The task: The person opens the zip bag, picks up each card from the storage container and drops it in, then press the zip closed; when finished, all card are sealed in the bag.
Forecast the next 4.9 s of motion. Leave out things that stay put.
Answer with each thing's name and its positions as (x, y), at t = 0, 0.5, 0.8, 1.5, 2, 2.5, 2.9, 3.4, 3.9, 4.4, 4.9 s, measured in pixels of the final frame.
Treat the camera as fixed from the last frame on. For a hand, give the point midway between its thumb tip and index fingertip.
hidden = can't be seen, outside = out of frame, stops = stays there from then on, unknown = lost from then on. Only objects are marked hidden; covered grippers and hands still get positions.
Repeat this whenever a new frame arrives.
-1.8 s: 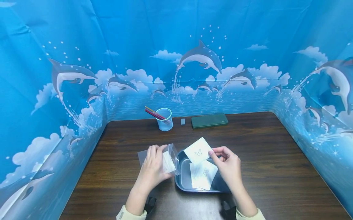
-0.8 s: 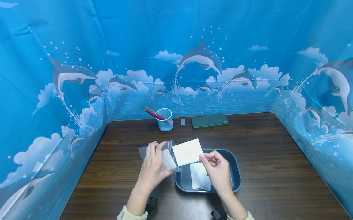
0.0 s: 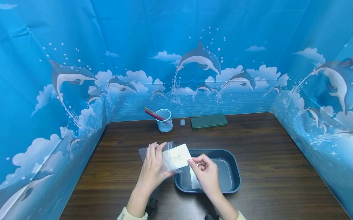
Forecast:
white card with small drawing: (204, 175) (204, 175) (204, 175) (204, 175) (204, 175) (204, 175) (204, 175) (205, 174) (201, 168) (197, 154) (190, 152)
right hand: (186, 161) (181, 164) (177, 165) (179, 163) (200, 167) (205, 172) (206, 174) (209, 170) (208, 163) (207, 156) (201, 156)

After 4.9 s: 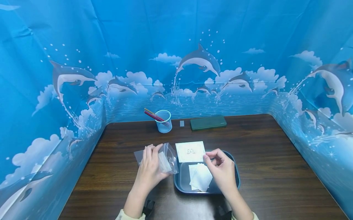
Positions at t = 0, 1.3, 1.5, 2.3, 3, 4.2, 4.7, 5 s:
clear plastic zip bag: (159, 159) (162, 160) (162, 159) (164, 161) stops
white card with small drawing: (191, 152) (180, 160) (178, 161) (174, 163) (173, 165) hidden hidden hidden
left hand: (163, 160) (165, 160) (166, 160) (168, 161) (172, 163) (170, 163) stops
right hand: (201, 156) (189, 162) (187, 164) (181, 166) (176, 169) (201, 172) stops

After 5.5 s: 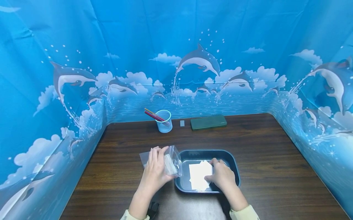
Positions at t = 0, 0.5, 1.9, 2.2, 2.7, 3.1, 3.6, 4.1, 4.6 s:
plain white card: (204, 174) (205, 170) (197, 154) (197, 154) (191, 157) (188, 158) (184, 159) stops
right hand: (204, 171) (207, 162) (207, 152) (207, 152) (201, 154) (197, 155) (192, 156) (190, 157) (188, 158)

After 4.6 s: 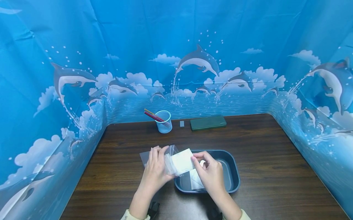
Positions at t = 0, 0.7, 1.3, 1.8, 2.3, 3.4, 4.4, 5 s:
plain white card: (182, 161) (178, 162) (175, 164) (173, 165) (173, 166) hidden hidden hidden
right hand: (188, 158) (184, 160) (178, 162) (175, 164) (173, 165) (200, 165) (205, 173) (205, 173)

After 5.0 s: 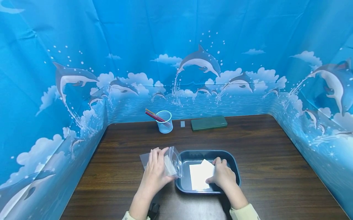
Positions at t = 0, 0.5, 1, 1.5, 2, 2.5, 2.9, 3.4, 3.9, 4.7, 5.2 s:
plain white card: (205, 171) (206, 168) (204, 164) (200, 152) (191, 154) (186, 157) (187, 156) (185, 158) (180, 161) (176, 163) (173, 165)
right hand: (206, 173) (207, 168) (209, 158) (208, 153) (200, 154) (195, 157) (196, 157) (194, 159) (188, 161) (179, 163) (174, 166)

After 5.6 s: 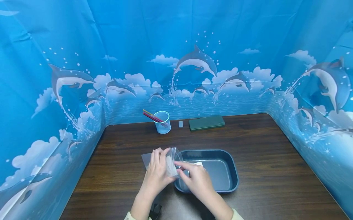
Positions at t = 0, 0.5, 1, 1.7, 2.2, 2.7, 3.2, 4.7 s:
white card with small drawing: (195, 169) (195, 169) (195, 169) (196, 175) (200, 177) (198, 176) (197, 176) (184, 151)
right hand: (171, 166) (183, 162) (194, 168) (191, 173) (197, 174) (197, 171) (196, 169) (189, 156)

